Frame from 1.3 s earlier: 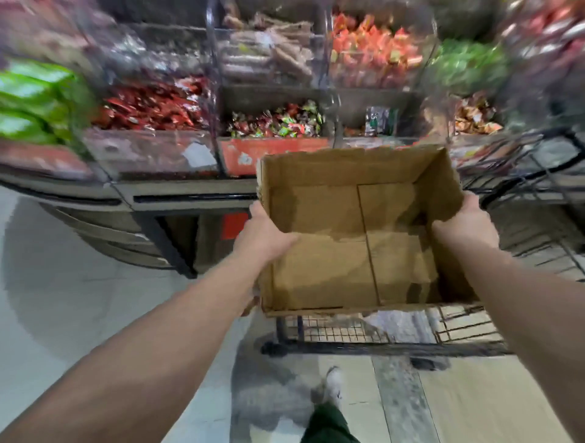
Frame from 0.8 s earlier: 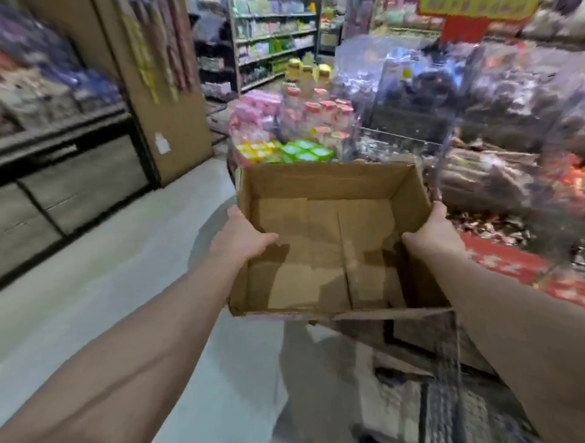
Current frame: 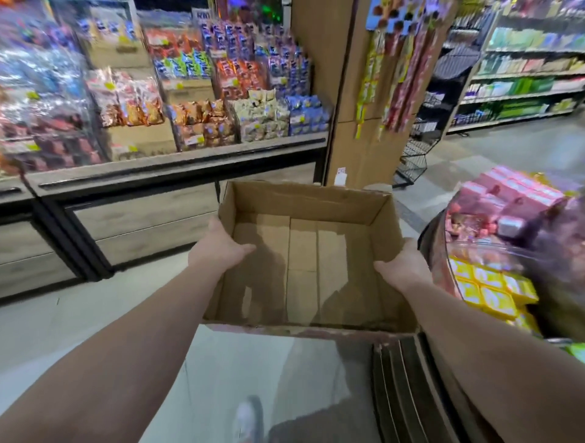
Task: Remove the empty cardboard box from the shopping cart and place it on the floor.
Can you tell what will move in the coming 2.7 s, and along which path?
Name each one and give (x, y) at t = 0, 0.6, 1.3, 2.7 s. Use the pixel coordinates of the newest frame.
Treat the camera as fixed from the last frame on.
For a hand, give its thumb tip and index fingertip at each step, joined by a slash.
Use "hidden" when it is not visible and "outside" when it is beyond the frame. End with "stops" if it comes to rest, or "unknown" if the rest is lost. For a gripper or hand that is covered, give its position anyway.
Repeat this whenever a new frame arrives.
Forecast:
empty brown cardboard box: (309, 262) (341, 165) (396, 135) (441, 143)
left hand: (256, 242)/(218, 217) (317, 148)/(300, 131) (378, 126)/(364, 117) (423, 143)/(408, 138)
right hand: (378, 261)/(399, 247) (381, 169)/(399, 164) (424, 134)/(436, 130) (459, 139)/(462, 139)

